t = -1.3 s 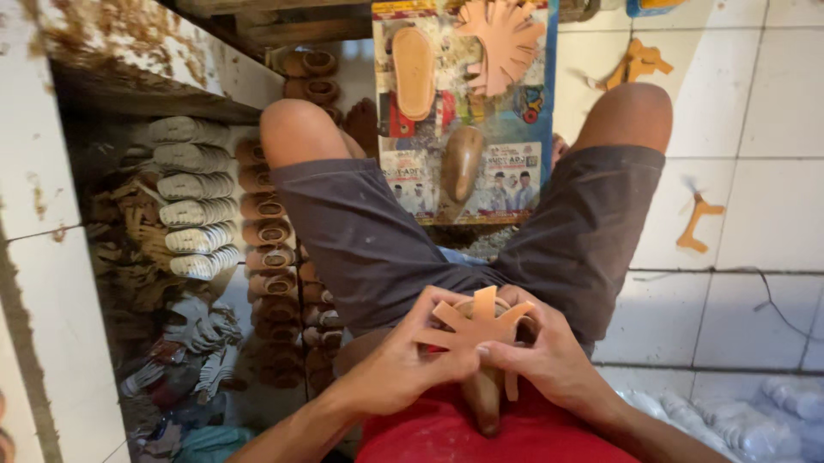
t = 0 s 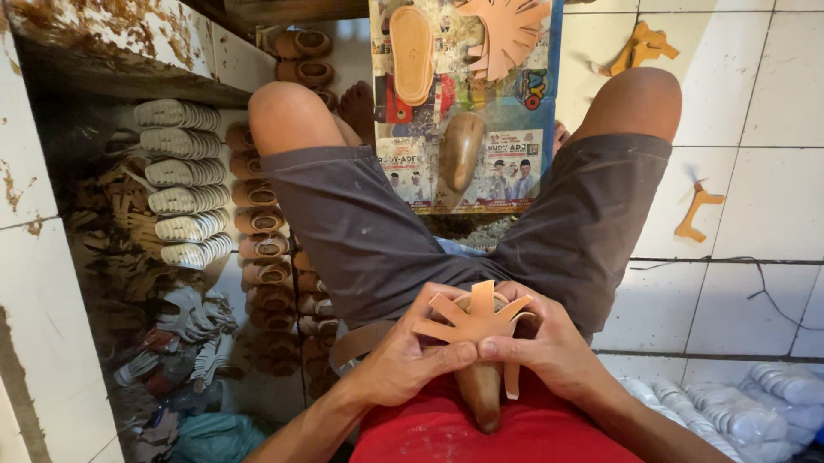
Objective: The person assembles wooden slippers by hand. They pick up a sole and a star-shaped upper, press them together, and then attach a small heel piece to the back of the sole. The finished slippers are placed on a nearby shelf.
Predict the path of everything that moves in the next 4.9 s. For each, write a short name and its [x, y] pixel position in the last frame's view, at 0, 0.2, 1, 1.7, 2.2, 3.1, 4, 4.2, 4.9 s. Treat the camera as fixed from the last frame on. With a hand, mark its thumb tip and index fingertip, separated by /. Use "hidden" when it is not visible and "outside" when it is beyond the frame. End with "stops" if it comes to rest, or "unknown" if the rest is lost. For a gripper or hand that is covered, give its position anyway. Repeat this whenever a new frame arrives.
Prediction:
tan star-shaped slipper upper: [478, 327] [479, 323] [477, 323] [444, 345] [441, 346] [423, 354] [464, 345] [474, 334] [541, 350]
wooden shoe last with sole: [480, 377] [479, 376] [479, 376] [457, 393] [441, 391] [431, 400] [470, 393] [477, 389] [509, 392]
left hand: [470, 349]/[468, 304] [471, 346]/[469, 301] [474, 350]/[469, 305] [434, 364]/[421, 321] [424, 357]/[410, 310] [399, 371]/[405, 322] [456, 365]/[449, 333] [468, 365]/[466, 311] [481, 341]/[487, 340]
right hand: [484, 345]/[488, 314] [486, 343]/[482, 312] [484, 340]/[480, 305] [488, 352]/[479, 345] [521, 403]/[516, 394] [480, 352]/[467, 357] [514, 369]/[502, 263] [477, 355]/[461, 313] [560, 364]/[532, 318]

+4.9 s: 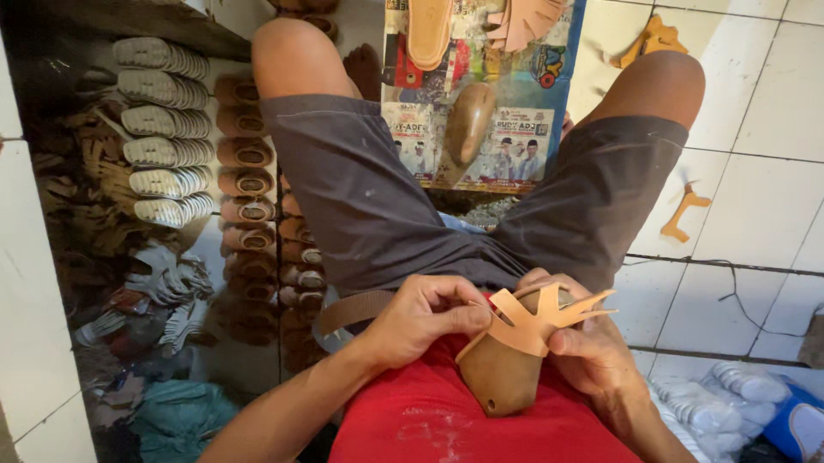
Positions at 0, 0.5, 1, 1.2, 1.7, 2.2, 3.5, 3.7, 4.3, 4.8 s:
tan star-shaped slipper upper: [538, 327] [474, 270] [540, 321] [545, 330] [622, 437] [499, 327] [490, 331] [490, 333] [495, 338] [507, 388]
wooden shoe last with sole: [503, 365] [465, 325] [504, 357] [509, 359] [537, 412] [498, 348] [481, 366] [480, 369] [479, 372] [491, 384]
left hand: [477, 314]/[483, 314] [438, 276]/[455, 263] [484, 303]/[489, 307] [496, 310]/[500, 313] [492, 401]/[517, 380] [484, 356]/[486, 268] [489, 339]/[478, 290] [485, 348]/[485, 303] [486, 352]/[484, 309] [499, 416]/[500, 363]
right hand: [558, 339]/[531, 295] [491, 294]/[477, 250] [564, 326]/[530, 283] [570, 344]/[543, 305] [568, 431]/[543, 413] [508, 353]/[515, 250] [487, 285]/[497, 294] [490, 286]/[500, 299] [519, 317]/[513, 293] [529, 400]/[519, 362]

